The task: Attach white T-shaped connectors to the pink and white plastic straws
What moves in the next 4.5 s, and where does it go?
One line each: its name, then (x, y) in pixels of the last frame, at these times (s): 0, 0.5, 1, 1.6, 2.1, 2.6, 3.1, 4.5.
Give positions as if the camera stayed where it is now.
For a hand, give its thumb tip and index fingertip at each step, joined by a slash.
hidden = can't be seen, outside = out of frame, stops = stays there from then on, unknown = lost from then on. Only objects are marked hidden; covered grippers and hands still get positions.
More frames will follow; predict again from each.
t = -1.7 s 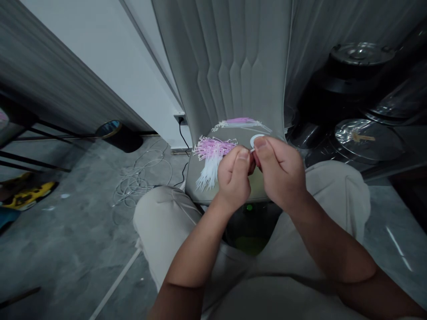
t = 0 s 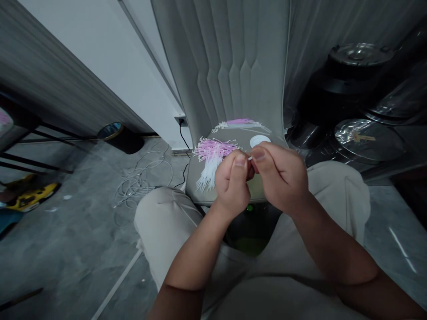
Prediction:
translucent white plastic straw: (251, 158) (251, 158) (251, 156) (251, 156) (251, 158) (252, 159) (246, 164) (269, 163)
left hand: (240, 154)/(245, 180) (242, 154)/(244, 180) (243, 153)/(244, 179) (242, 155)/(244, 179) (242, 156)/(244, 180) (245, 159)/(253, 176) (243, 169)/(248, 181) (243, 161)/(246, 161)
right hand: (252, 152)/(261, 176) (253, 151)/(262, 176) (253, 148)/(264, 174) (252, 147)/(264, 174) (253, 150)/(262, 176) (256, 149)/(268, 177) (249, 154)/(261, 183) (256, 136)/(260, 150)

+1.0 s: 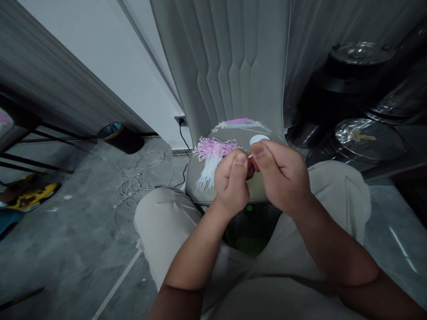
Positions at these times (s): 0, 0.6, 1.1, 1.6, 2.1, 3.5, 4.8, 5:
translucent white plastic straw: (251, 156) (250, 155) (250, 157) (251, 158) (245, 163) (269, 162) (261, 171) (261, 171)
left hand: (242, 153)/(244, 178) (242, 154)/(244, 179) (241, 155)/(244, 180) (245, 158)/(252, 175) (243, 168)/(248, 181) (243, 160)/(246, 161) (241, 164)/(242, 164) (237, 161)/(239, 162)
right hand: (253, 148)/(264, 173) (251, 146)/(263, 173) (252, 150)/(262, 176) (255, 148)/(267, 177) (249, 154)/(261, 183) (256, 135)/(260, 149) (249, 156)/(249, 157) (258, 148)/(260, 155)

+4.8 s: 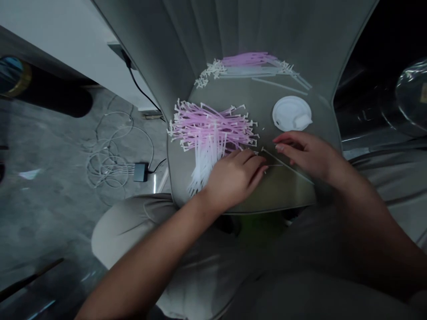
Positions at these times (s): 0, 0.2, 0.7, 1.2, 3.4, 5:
left hand: (265, 168)/(264, 163) (259, 165)/(259, 160) (149, 215)/(144, 192) (146, 239)/(123, 219) unknown
right hand: (276, 146)/(273, 146) (299, 136)/(298, 149) (426, 185)/(407, 164) outside unknown

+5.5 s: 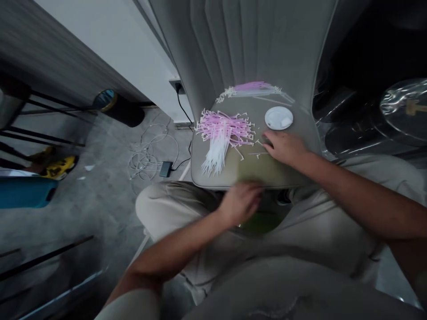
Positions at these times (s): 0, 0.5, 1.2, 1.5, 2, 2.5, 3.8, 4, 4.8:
translucent white plastic straw: (266, 149) (275, 159) (273, 163) (271, 163) (256, 133) (230, 113) stops
translucent white plastic straw: (274, 100) (274, 100) (274, 100) (274, 100) (274, 100) (271, 101) (283, 94) (293, 88) (261, 122)
left hand: (253, 203)/(260, 194) (272, 190)/(279, 184) (263, 156)/(264, 153) (261, 159)/(262, 156) (244, 119)/(243, 120) (212, 93)/(212, 90) (223, 107)/(219, 105) unknown
right hand: (264, 144)/(264, 137) (268, 144)/(267, 146) (269, 159)/(268, 159) (266, 161)/(266, 159) (281, 112)/(284, 133) (283, 103)/(283, 106) (286, 86)/(279, 81) (302, 88)/(296, 79) (278, 105)/(269, 98)

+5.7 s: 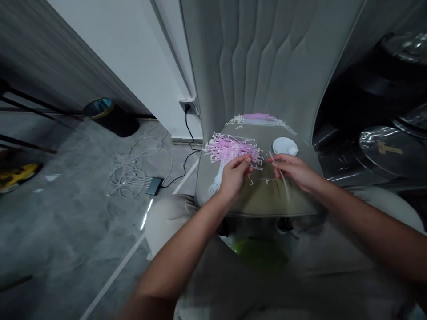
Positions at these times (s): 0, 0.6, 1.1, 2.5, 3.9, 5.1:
translucent white plastic straw: (280, 172) (287, 178) (280, 171) (273, 158) (266, 159) (263, 163)
white T-shaped connector: (250, 156) (248, 161) (261, 159) (263, 157) (260, 160) (259, 163)
left hand: (251, 159)/(251, 156) (251, 163)/(249, 158) (264, 159)/(258, 156) (263, 159)/(263, 158) (259, 162)/(261, 160) (258, 164)/(260, 164)
right hand: (269, 165)/(267, 163) (277, 171)/(276, 173) (274, 172)/(269, 174) (264, 157)/(264, 161) (265, 161)/(262, 164) (262, 167)/(259, 168)

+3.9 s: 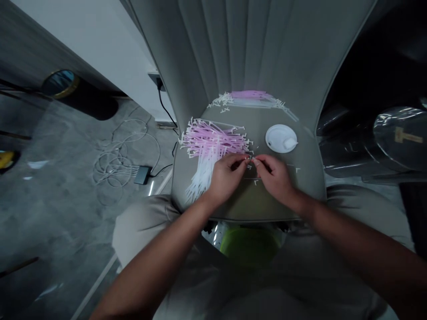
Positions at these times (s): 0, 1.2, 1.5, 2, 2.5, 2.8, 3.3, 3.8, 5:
left hand: (247, 160)/(250, 158) (247, 163)/(250, 161) (247, 164)/(250, 162) (247, 164)/(249, 164) (246, 166)/(249, 167) (246, 166)/(249, 166) (247, 166)/(248, 167) (247, 168)/(248, 169) (247, 166)/(249, 162)
right hand: (254, 161)/(251, 163) (252, 165)/(248, 166) (253, 164)/(248, 166) (253, 165)/(247, 166) (252, 167)/(247, 169) (253, 166)/(247, 168) (253, 166)/(247, 169) (252, 170)/(245, 170) (252, 163)/(247, 165)

